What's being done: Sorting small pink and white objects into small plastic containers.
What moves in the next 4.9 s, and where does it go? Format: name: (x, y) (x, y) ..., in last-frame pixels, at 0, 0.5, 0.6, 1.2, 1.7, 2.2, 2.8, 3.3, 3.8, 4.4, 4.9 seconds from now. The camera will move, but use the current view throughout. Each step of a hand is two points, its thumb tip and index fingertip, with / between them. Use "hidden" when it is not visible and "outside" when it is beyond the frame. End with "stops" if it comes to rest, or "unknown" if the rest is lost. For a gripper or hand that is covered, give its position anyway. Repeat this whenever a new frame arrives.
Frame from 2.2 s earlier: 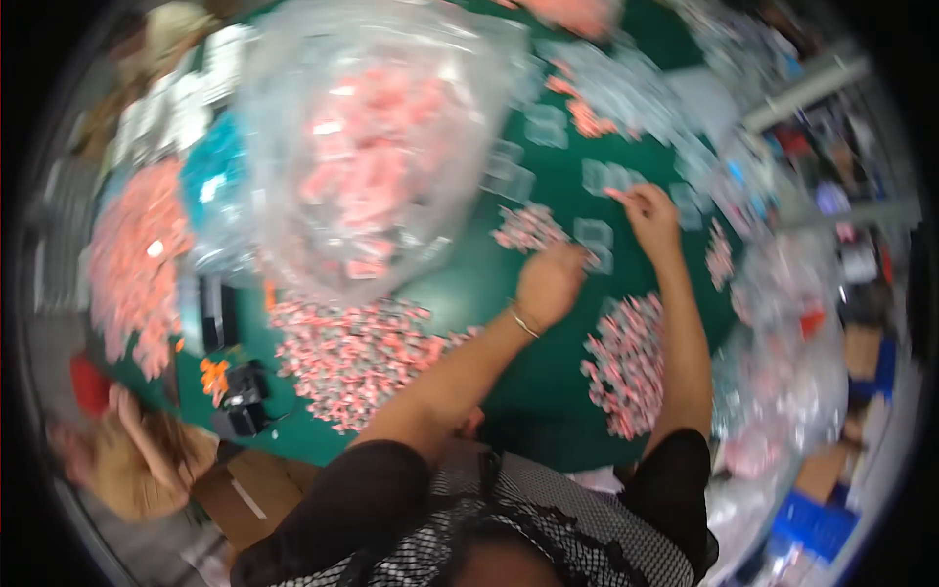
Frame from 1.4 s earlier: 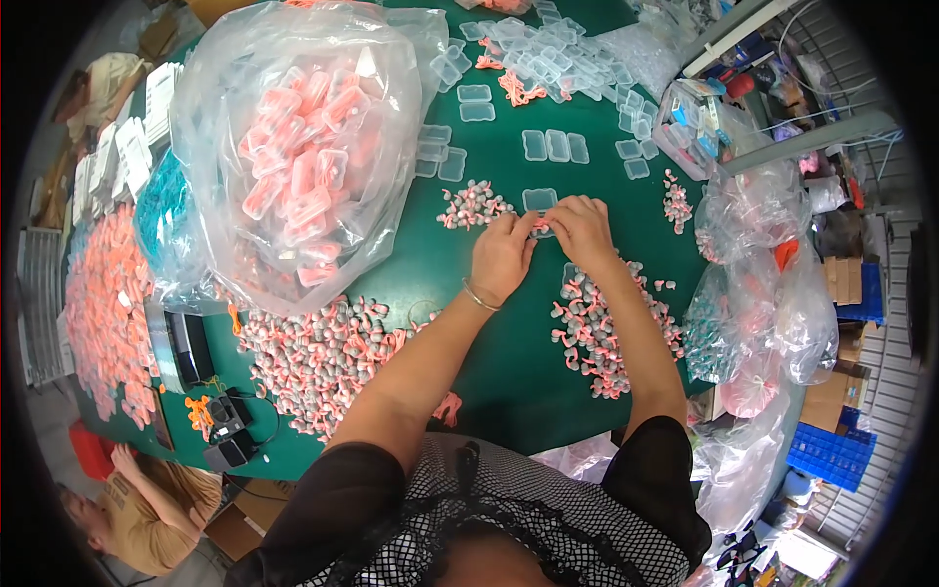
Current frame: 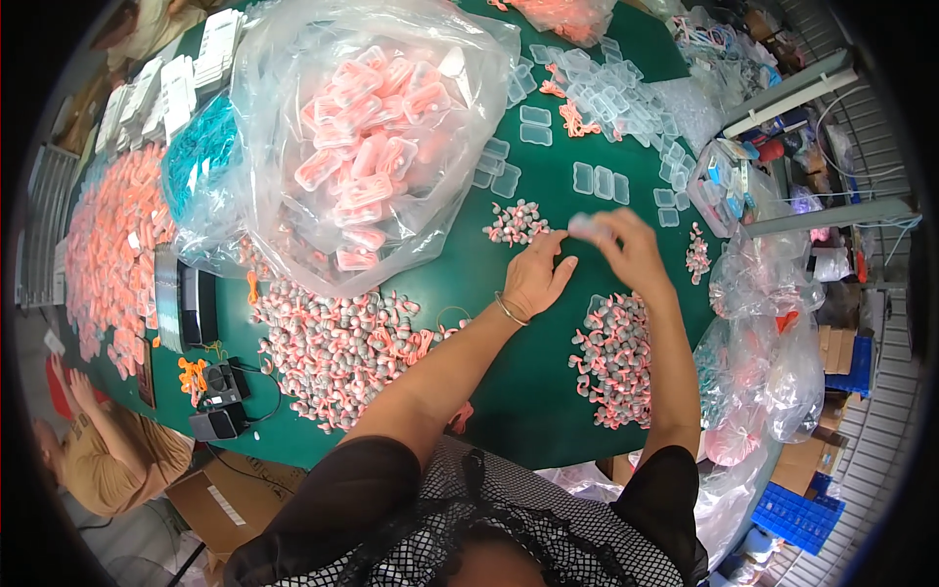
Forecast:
small clear plastic case: (616, 186) (616, 186) (615, 194) (604, 239) (602, 257) (598, 256) (598, 256) (594, 254) stops
pink cord bundle: hidden hidden hidden hidden hidden hidden hidden hidden hidden (576, 135) (599, 195)
pink and grey earplug: hidden hidden hidden hidden hidden (546, 272) (578, 270) (585, 269) (584, 277) stops
pink and grey earplug: hidden hidden hidden hidden hidden hidden (633, 264) (595, 270) (592, 277) stops
left hand: (571, 262)/(567, 246) (557, 262)/(559, 256) (567, 266)/(571, 258) (558, 262)/(561, 254) (544, 236)/(546, 232) (541, 271)/(540, 268) (575, 271)/(575, 265) (582, 272)/(581, 262) (579, 285)/(583, 261) stops
right hand: (595, 235)/(593, 218) (547, 115)/(533, 94) (608, 162)/(599, 145) (610, 224)/(606, 218) (618, 268)/(612, 258) (685, 257)/(687, 251) (635, 266)/(636, 261) (595, 273)/(598, 271) (610, 192)/(608, 187) (585, 135)/(583, 128) (605, 203)/(606, 197)

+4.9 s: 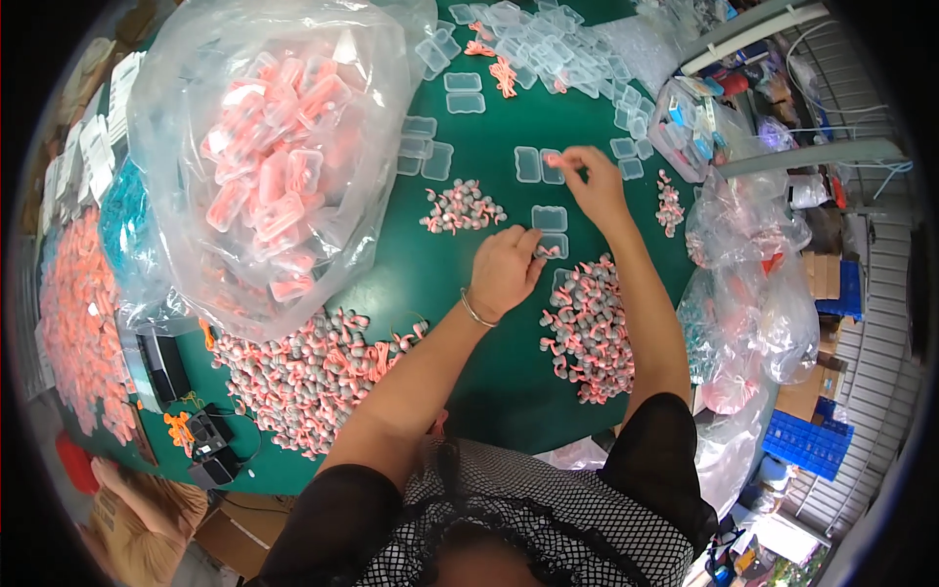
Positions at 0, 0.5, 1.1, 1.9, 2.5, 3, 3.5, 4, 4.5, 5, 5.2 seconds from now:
small clear plastic case: (550, 232) (547, 230) (551, 233) (549, 254) hidden hidden hidden hidden hidden hidden hidden
small clear plastic case: (538, 164) (538, 164) (538, 164) (538, 164) (542, 181) (537, 206) (537, 219) stops
pink cord bundle: (553, 158) (546, 242) (553, 245) hidden hidden hidden hidden hidden hidden hidden hidden
left hand: (540, 261)/(540, 235) (542, 260)/(539, 234) (541, 263)/(540, 234) (542, 254)/(536, 244) (274, 105)/(257, 91) (482, 229)/(490, 218) (511, 236)/(513, 232) (496, 247)/(501, 240) (532, 239)/(532, 231) (532, 248)/(531, 215) (535, 249)/(534, 219)
right hand: (561, 167)/(562, 160) (558, 242)/(558, 235) (564, 223)/(559, 205) (552, 257)/(547, 243) (543, 202)/(550, 200) (521, 222)/(532, 224) (621, 215)/(622, 210) (651, 213)/(656, 213) (546, 236)/(552, 232) (556, 222)/(559, 220) (534, 142)/(540, 137)

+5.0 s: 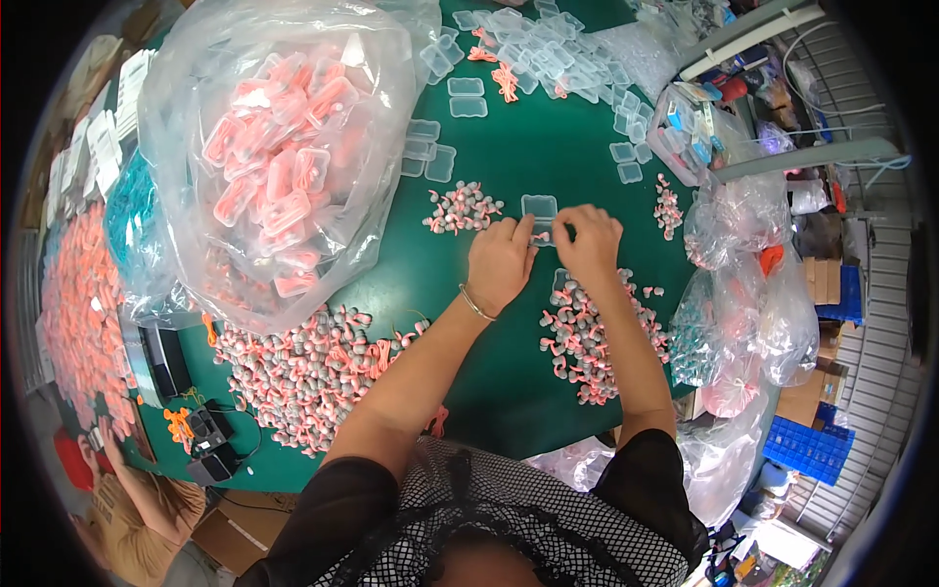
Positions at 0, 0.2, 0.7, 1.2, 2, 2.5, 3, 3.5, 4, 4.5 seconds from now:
small clear plastic case: (540, 219) (543, 220) (544, 225) (540, 225) (547, 240) (544, 196) hidden hidden hidden hidden
small clear plastic case: (625, 161) (625, 161) (625, 161) (625, 161) (625, 161) (625, 161) (625, 161) (622, 162) (566, 218) (559, 219)
pink cord bundle: hidden hidden (533, 128) (539, 237) hidden hidden hidden hidden hidden hidden
left hand: (532, 249)/(532, 216) (535, 250)/(535, 220) (537, 256)/(536, 226) (535, 257)/(531, 225) (540, 250)/(539, 223) (535, 235)/(527, 224) (522, 255)/(526, 238) (525, 244)/(527, 233) (509, 211)/(512, 198) (518, 240)/(523, 235)
right hand: (557, 224)/(559, 222) (534, 146)/(541, 141) (533, 133)/(536, 129) (553, 234)/(552, 226) (555, 246)/(553, 226) (541, 208)/(539, 188) (311, 89)/(291, 72) (614, 172)/(631, 159) (580, 222)/(584, 209) (661, 194)/(662, 188)

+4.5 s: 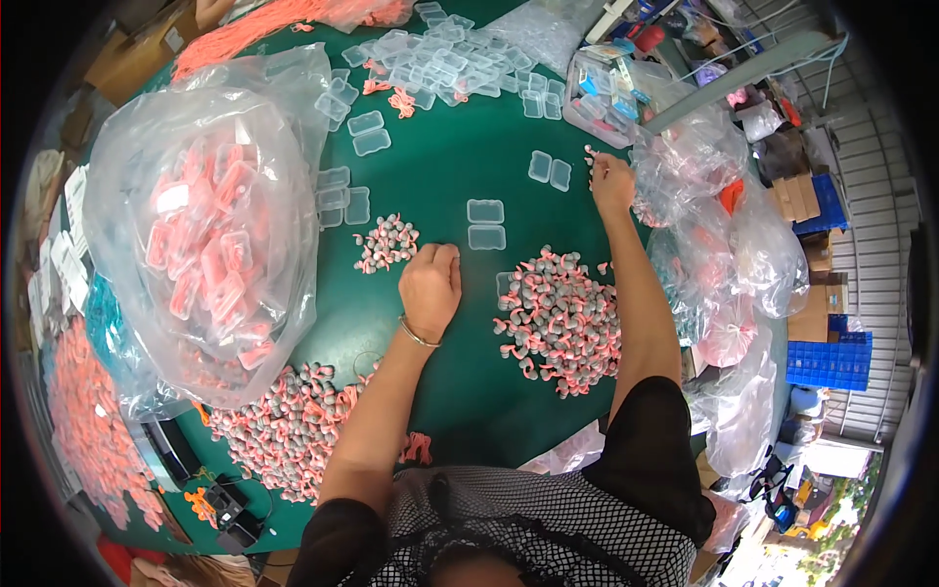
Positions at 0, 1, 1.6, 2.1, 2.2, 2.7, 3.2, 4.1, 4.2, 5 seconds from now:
small clear plastic case: (486, 225) (487, 223) (486, 228) (481, 232) (479, 230) (481, 230) (487, 233) (472, 218) (463, 198) hidden
pink cord bundle: hidden hidden hidden (419, 131) (439, 150) (485, 241) (489, 239) hidden hidden hidden
left hand: (451, 257)/(454, 252) (482, 240)/(478, 234) (487, 259)/(478, 227) (488, 263)/(475, 230) (485, 263)/(472, 230) (487, 262)/(474, 231) (488, 261)/(472, 224) (474, 240)/(467, 227) (472, 238)/(464, 222) (480, 246)/(481, 237)
right hand: (593, 165)/(593, 159) (503, 237)/(508, 233) (458, 153)/(457, 143) (435, 137)/(433, 131) (452, 155)/(448, 152) (502, 237)/(494, 231) (501, 219)/(492, 206) (482, 219)/(473, 204) (475, 204)/(466, 189) (538, 175)/(553, 144)

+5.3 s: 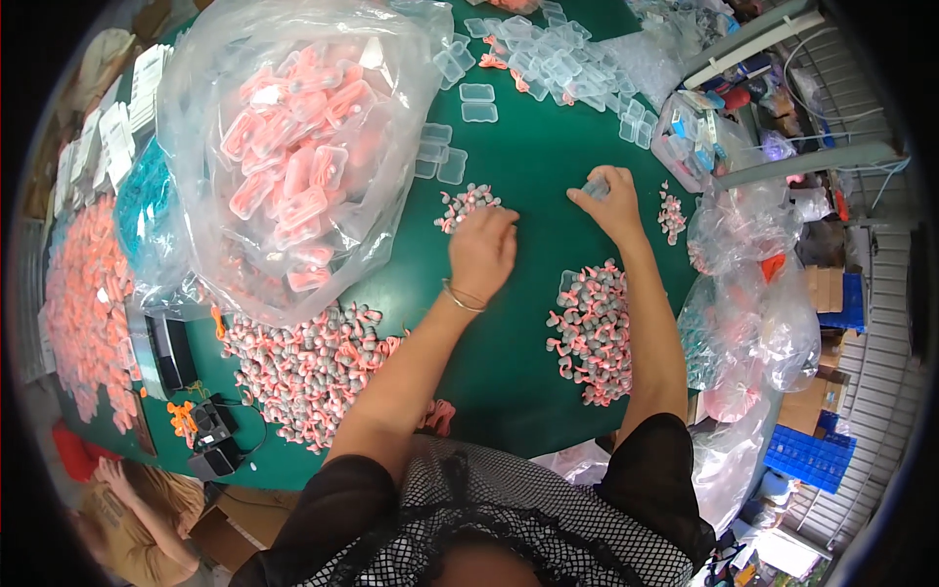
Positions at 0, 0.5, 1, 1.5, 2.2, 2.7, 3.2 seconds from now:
small clear plastic case: (596, 189) (551, 211) (556, 214) (557, 210) (554, 211) (561, 216) (551, 212)
pink cord bundle: (519, 82) (519, 82) (519, 82) (519, 82) (519, 82) (518, 91) (554, 217)
left hand: (510, 227)/(513, 217) (492, 227)/(494, 221) (526, 243)/(527, 236) (552, 229)/(552, 222) (546, 240)/(547, 214) (555, 247)/(555, 219) (547, 242)/(544, 213)
right hand: (570, 200)/(589, 174) (560, 242)/(569, 235) (658, 191)/(662, 184) (568, 231)/(571, 221) (538, 128)/(539, 114) (534, 100)/(539, 96) (568, 224)/(571, 217)

